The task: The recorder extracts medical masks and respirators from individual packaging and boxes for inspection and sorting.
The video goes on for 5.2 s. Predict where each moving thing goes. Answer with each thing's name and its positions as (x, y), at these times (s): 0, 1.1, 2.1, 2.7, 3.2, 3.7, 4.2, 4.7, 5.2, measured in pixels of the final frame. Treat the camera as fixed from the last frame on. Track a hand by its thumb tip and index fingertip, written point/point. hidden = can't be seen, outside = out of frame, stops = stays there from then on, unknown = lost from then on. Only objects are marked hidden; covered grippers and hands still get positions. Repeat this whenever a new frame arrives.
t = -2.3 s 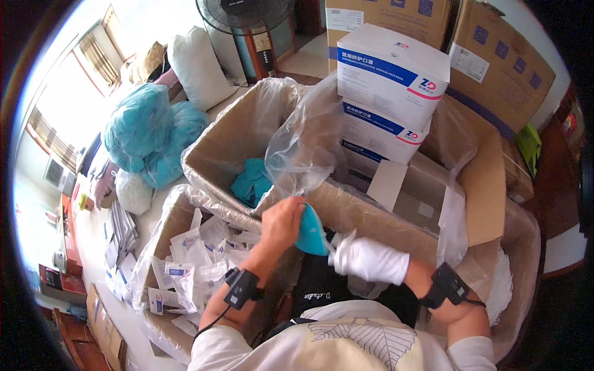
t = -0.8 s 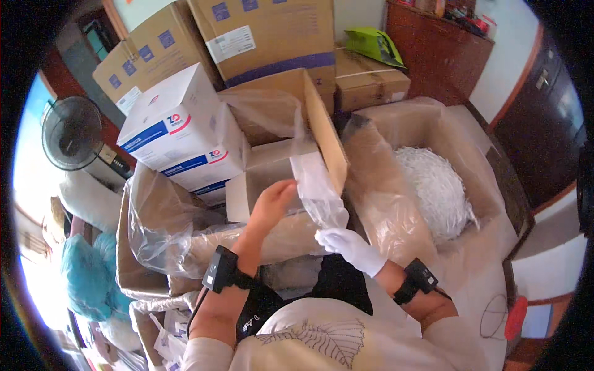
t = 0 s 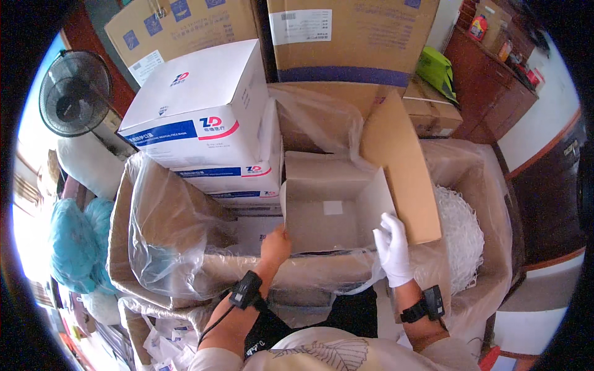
empty open white mask box: (329, 209) (117, 270) hidden hidden hidden hidden hidden hidden hidden
full white and blue ZD mask box: (197, 109) (197, 109) (197, 109) (197, 109) (202, 115) (215, 116) (214, 126) (216, 127) (221, 127)
closed white and blue ZD mask boxes: (232, 176) (232, 176) (232, 176) (232, 176) (232, 176) (235, 182) (237, 193) (236, 196) hidden
left hand: (287, 235)/(283, 227) (80, 330)/(91, 320) (110, 327)/(112, 319) (128, 171)/(140, 159) (130, 140)/(154, 132) (162, 155)/(183, 150) (184, 170)/(193, 168) (204, 204)/(210, 201) (201, 202)/(207, 196)
right hand: (376, 235)/(387, 216) (416, 271)/(424, 232) (318, 230)/(310, 210) (298, 128)/(300, 112) (286, 95)/(276, 108) (294, 127)/(279, 136) (291, 159)/(285, 172) (289, 136)/(280, 144) (291, 130)/(279, 140)

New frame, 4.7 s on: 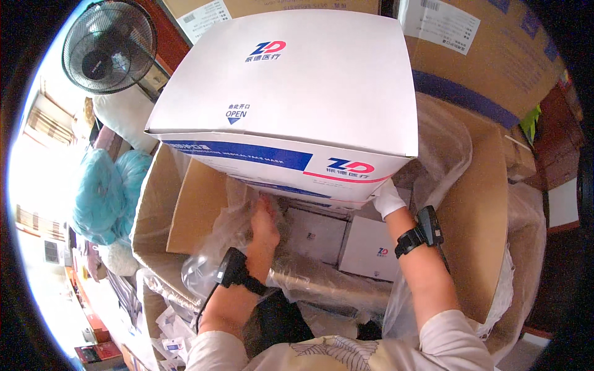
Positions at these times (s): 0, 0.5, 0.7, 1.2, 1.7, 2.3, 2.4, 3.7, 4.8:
full white and blue ZD mask box: (288, 109) (293, 109) (294, 113) (272, 151) (282, 188) (384, 196) (401, 200) (454, 267) (455, 265)
closed white and blue ZD mask boxes: (297, 197) hidden hidden hidden hidden hidden hidden (385, 352) (385, 352)
left hand: (257, 197)/(263, 192) (253, 193)/(260, 185) (251, 191)/(264, 182) (244, 211)/(260, 204) (244, 258)/(257, 251) (312, 249)/(326, 240) (316, 246)/(329, 238) (349, 333)/(348, 266) (365, 334)/(362, 279)
right hand: (382, 151)/(364, 153) (381, 139)/(360, 144) (381, 136)/(370, 139) (371, 162)/(360, 163) (363, 201)/(353, 198) (448, 267)/(438, 260) (451, 267)/(441, 260) (495, 345)/(523, 312) (487, 332)/(509, 288)

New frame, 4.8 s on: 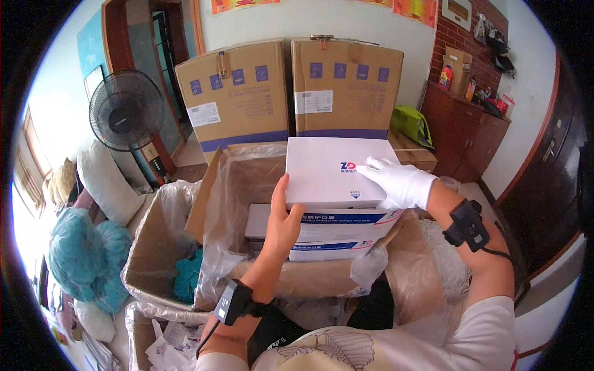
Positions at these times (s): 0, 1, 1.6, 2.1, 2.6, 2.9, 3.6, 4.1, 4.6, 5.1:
full white and blue ZD mask box: (342, 187) (345, 183) (345, 182) (345, 182) (350, 182) (349, 184) (350, 185) (354, 193) (346, 197) (346, 200)
left hand: (300, 205)/(287, 177) (304, 211)/(287, 182) (302, 209)/(284, 179) (302, 209)/(286, 177) (299, 203)/(287, 169) (298, 204)/(288, 164) (308, 200)/(285, 163) (306, 133)/(281, 109) (302, 130)/(294, 137) (295, 134)/(298, 141)
right hand: (383, 201)/(363, 169) (389, 204)/(376, 177) (398, 194)/(395, 177) (393, 207)/(396, 172) (400, 186)/(402, 168) (398, 191)/(394, 172) (406, 160)/(397, 156) (412, 141)/(424, 115) (383, 127)/(387, 132) (381, 129)/(375, 134)

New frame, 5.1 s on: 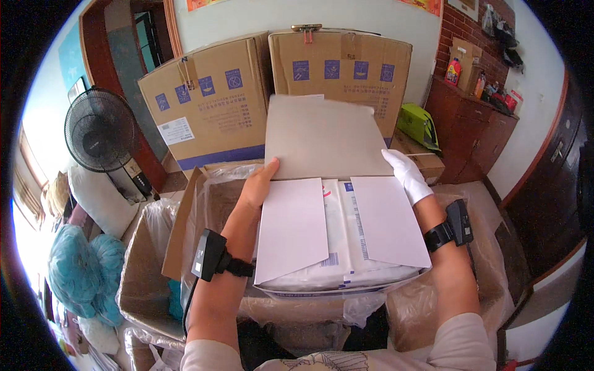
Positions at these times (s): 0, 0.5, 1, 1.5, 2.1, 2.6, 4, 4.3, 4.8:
white and clear mask wrappers: hidden hidden hidden hidden (384, 235) (384, 235) (444, 174) (377, 284) (279, 335)
teal folded respirator mask: hidden hidden hidden hidden hidden hidden (446, 179) (379, 283) (283, 337)
left hand: (275, 158)/(281, 164) (275, 165)/(288, 165) (267, 167)/(271, 173) (316, 261)/(314, 221) (225, 243)/(219, 226) (248, 250)/(241, 229) (301, 288)/(300, 268) (275, 344)/(294, 297) (220, 351)/(230, 325)
right hand: (384, 146)/(376, 149) (367, 187)/(365, 169) (370, 183)/(373, 174) (376, 250)/(367, 230) (426, 235)/(429, 210) (406, 247)/(414, 207) (497, 187)/(491, 183) (447, 315)/(444, 282) (340, 343)/(334, 327)

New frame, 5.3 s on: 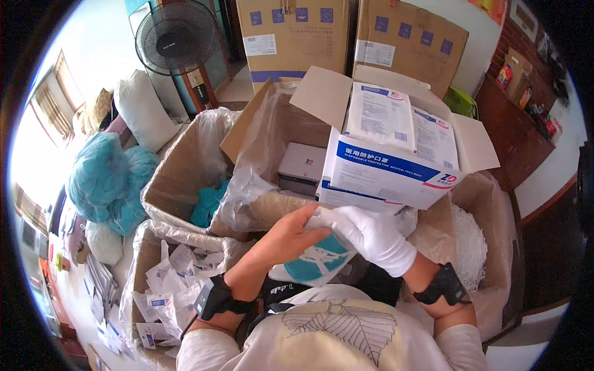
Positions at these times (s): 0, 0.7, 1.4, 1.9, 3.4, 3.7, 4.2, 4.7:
white and clear mask wrappers: (314, 252) (299, 253) (291, 284) (324, 284) hidden hidden hidden hidden
teal folded respirator mask: (316, 260) (304, 256) (293, 273) (287, 243) (293, 194) (313, 189) (269, 159) (262, 134)
left hand: (325, 230)/(324, 215) (320, 237)/(312, 235) (298, 240)/(300, 249) (271, 211)/(271, 217) (304, 225)/(302, 197) (317, 241)/(327, 208) (290, 182)/(289, 155) (248, 140)/(274, 142)
right hand: (343, 226)/(342, 205) (337, 238)/(334, 231) (325, 306)/(325, 303) (311, 246)/(315, 223) (330, 184)/(331, 169) (347, 178)/(346, 163) (308, 166)/(311, 149) (316, 188)/(309, 189)

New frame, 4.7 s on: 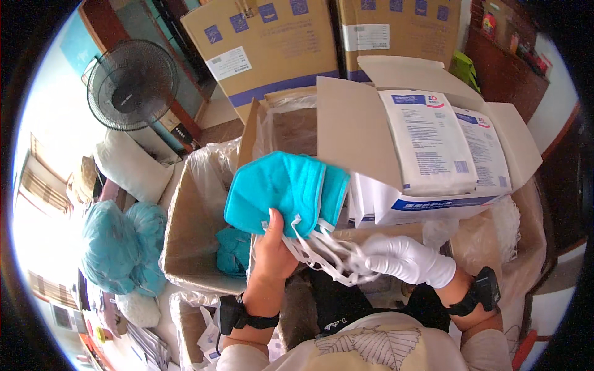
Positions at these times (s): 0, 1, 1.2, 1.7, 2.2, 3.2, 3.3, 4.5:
teal folded respirator mask: (276, 193) (302, 252) (393, 256) (426, 241) (421, 239) (407, 318) (405, 316) (301, 245)
teal folded respirator mask: (329, 195) (456, 235) (467, 236) (434, 240) (427, 237) (410, 320) (409, 319) (322, 237)
left hand: (263, 209)/(292, 195) (282, 276)/(282, 233) (377, 287)/(357, 247) (393, 258)/(380, 233) (429, 256)/(411, 221) (398, 306)/(399, 299) (401, 311)/(402, 307) (333, 252)/(345, 248)
right hand: (372, 256)/(358, 249) (476, 237)/(478, 227) (487, 237)/(485, 227) (468, 250)/(464, 226) (474, 232)/(459, 199) (415, 285)/(405, 292) (416, 288)/(404, 297) (391, 248)/(352, 277)

